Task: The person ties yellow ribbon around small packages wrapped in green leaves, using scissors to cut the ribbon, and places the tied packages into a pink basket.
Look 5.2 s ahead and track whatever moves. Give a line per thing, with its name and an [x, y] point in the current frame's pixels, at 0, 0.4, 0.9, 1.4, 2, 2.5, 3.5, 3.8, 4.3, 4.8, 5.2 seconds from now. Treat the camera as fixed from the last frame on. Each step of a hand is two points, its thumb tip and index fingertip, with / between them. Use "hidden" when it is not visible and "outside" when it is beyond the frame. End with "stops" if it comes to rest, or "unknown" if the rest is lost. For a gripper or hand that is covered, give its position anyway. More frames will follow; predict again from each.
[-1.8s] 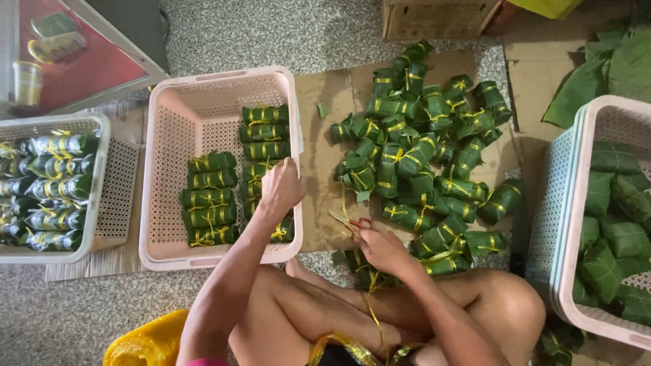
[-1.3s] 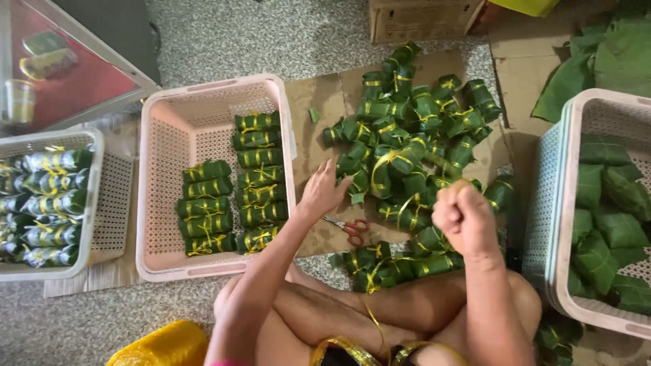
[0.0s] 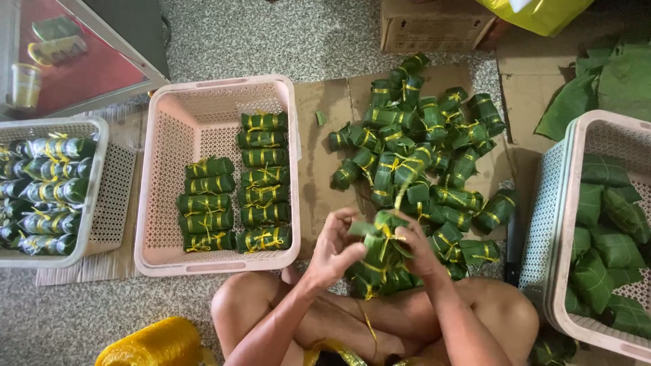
green leaf-wrapped package: [380, 244] [377, 264] [377, 254] [364, 231] [368, 230] [365, 231] [366, 220] [361, 221] [364, 229] [371, 237] [371, 236]
left hand: [371, 252]/[360, 215] [355, 236]/[354, 232] [372, 254]/[363, 212] [363, 232]/[341, 201] [363, 238]/[351, 203] [358, 228]/[360, 223] [370, 238]/[352, 209] [357, 224]/[359, 214] [352, 232]/[356, 220] [379, 255]/[374, 225] [384, 251]/[378, 235]
right hand: [390, 228]/[381, 212] [376, 233]/[365, 234] [377, 217]/[369, 220] [371, 232]/[372, 222] [367, 218]/[361, 228] [363, 225]/[359, 222] [354, 239]/[380, 208] [372, 238]/[379, 212] [368, 245]/[372, 215] [388, 225]/[386, 225] [384, 220]/[383, 225]

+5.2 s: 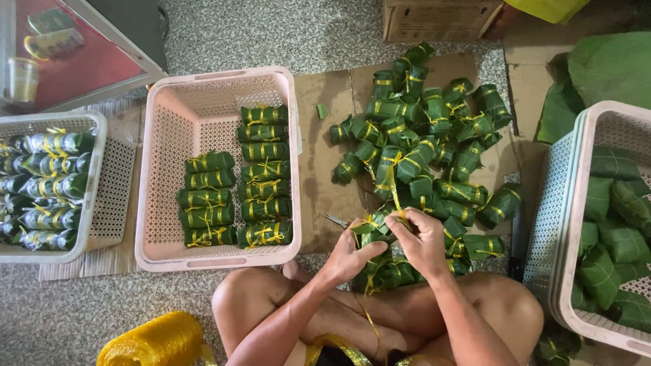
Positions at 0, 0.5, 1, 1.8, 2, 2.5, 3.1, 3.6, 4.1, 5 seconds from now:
green leaf-wrapped package: [373, 233] [376, 234] [373, 233] [364, 220] [369, 223] [373, 225] [372, 232] [380, 227] [384, 224] [388, 227]
left hand: [387, 249]/[381, 232] [378, 245]/[376, 230] [392, 230]/[390, 221] [366, 228]/[367, 225] [373, 239]/[367, 212] [381, 254]/[359, 209] [363, 221]/[370, 218] [382, 250]/[367, 219] [368, 239]/[354, 214] [377, 243]/[358, 223]
right hand: [387, 217]/[386, 222] [386, 218]/[387, 222] [380, 226]/[382, 229] [353, 251]/[358, 248] [410, 220]/[393, 236] [364, 244]/[372, 215] [422, 207]/[381, 209] [373, 251]/[376, 220] [367, 239]/[381, 219] [377, 250]/[381, 224]

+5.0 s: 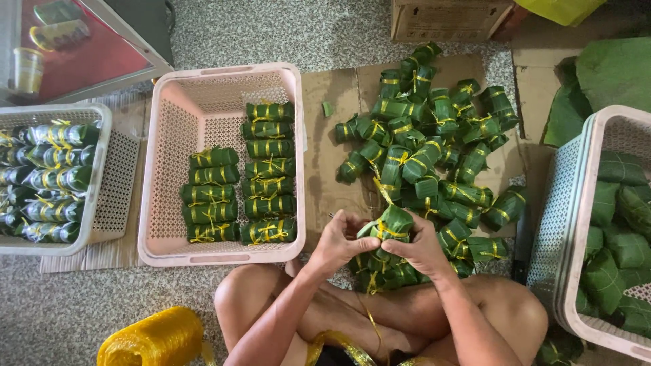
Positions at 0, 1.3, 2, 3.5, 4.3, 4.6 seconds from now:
green leaf-wrapped package: [392, 227] [371, 230] [362, 214] [383, 242] [372, 218] [368, 221]
long yellow ribbon strand: [369, 314] [369, 314] [370, 314] [360, 308] [353, 307] [352, 307]
left hand: [380, 242]/[362, 222] [372, 237]/[365, 222] [363, 224]/[359, 204] [386, 258]/[376, 239] [353, 220]/[358, 207] [346, 213]/[345, 212]
right hand: [380, 250]/[385, 223] [382, 240]/[391, 260] [389, 266]/[390, 265] [369, 222]/[373, 224] [377, 223]/[382, 230] [380, 226]/[382, 231]

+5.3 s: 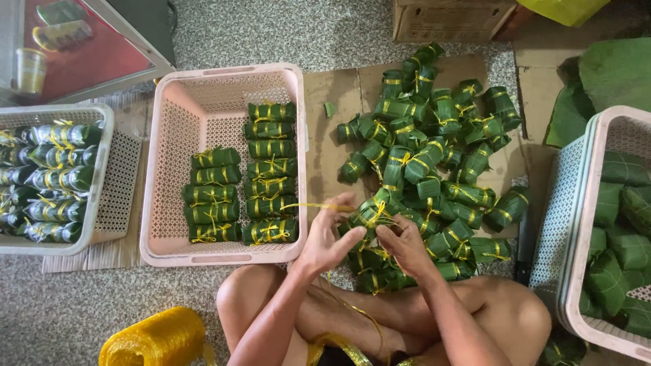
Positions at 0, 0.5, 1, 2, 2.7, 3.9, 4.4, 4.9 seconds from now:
green leaf-wrapped package: [372, 218] [371, 218] [362, 220] [363, 227] [364, 221] [366, 215] stops
long yellow ribbon strand: [354, 308] [354, 306] [351, 303] [356, 300] [358, 297] stops
left hand: [365, 231]/[352, 196] [351, 219]/[361, 209] [352, 189]/[355, 194] [358, 212]/[355, 213] [369, 217]/[370, 215] [368, 229]/[368, 229] [365, 222]/[366, 225] [367, 218]/[367, 225]
right hand: [376, 225]/[378, 230] [378, 224]/[379, 231] [351, 242]/[376, 240] [365, 227]/[376, 240] [371, 225]/[373, 234] [373, 214]/[364, 207] [370, 219]/[362, 220] [369, 222]/[364, 220]

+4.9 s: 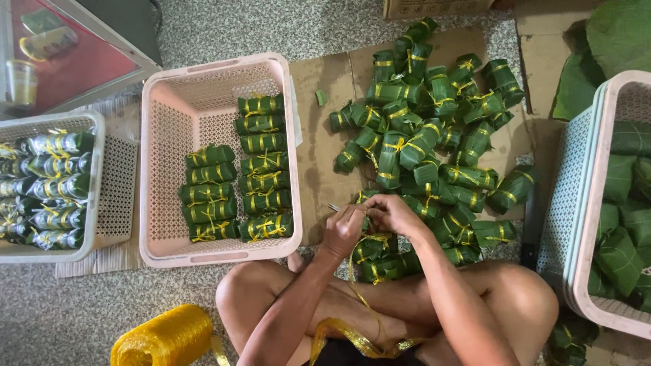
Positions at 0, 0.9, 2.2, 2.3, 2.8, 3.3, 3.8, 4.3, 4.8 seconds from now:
long yellow ribbon strand: [354, 287] [354, 285] [353, 283] [352, 284] [349, 284] [347, 282] [347, 284] [360, 272] [371, 280]
left hand: [362, 209]/[362, 216] [361, 215]/[361, 215] [368, 213]/[364, 212] [364, 213]/[360, 211] [354, 207]/[352, 208] [368, 209]/[365, 205] [364, 210]/[360, 208] [369, 214]/[372, 211] [365, 213]/[365, 210]
right hand: [365, 213]/[361, 210] [368, 214]/[375, 220] [371, 213]/[377, 216] [374, 214]/[379, 219] [371, 219]/[376, 223] [373, 223]/[378, 225] [368, 215]/[374, 221] [368, 202]/[373, 211] [384, 189]/[377, 186]

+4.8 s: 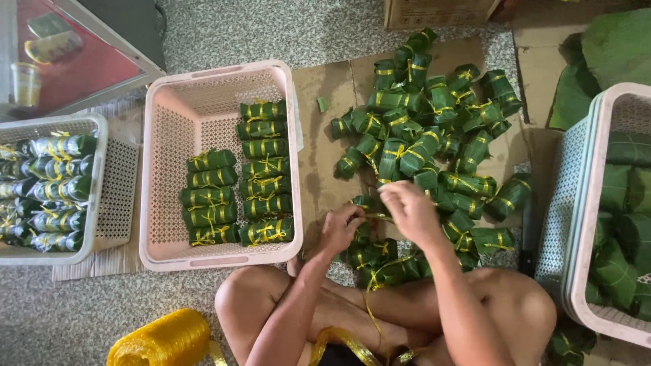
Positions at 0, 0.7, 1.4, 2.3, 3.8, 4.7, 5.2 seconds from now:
red-handled scissors: hidden hidden hidden hidden hidden [361, 219] [390, 199]
green leaf-wrapped package: [363, 217] [361, 219] [362, 219] [362, 212] [344, 204] [344, 198] [347, 202]
long yellow ribbon strand: [370, 285] [364, 285] [364, 287] [361, 284] [349, 277] [360, 269] [370, 284]
left hand: [365, 218]/[365, 216] [361, 211]/[359, 209] [358, 213]/[359, 213] [354, 215]/[354, 216] [340, 202]/[336, 205] [356, 200]/[354, 191] [339, 238]/[351, 229]
right hand: [383, 194]/[377, 191] [359, 215]/[359, 214] [364, 218]/[361, 217] [370, 218]/[371, 219] [396, 251]/[399, 244] [364, 243]/[380, 221] [385, 216]/[402, 214]

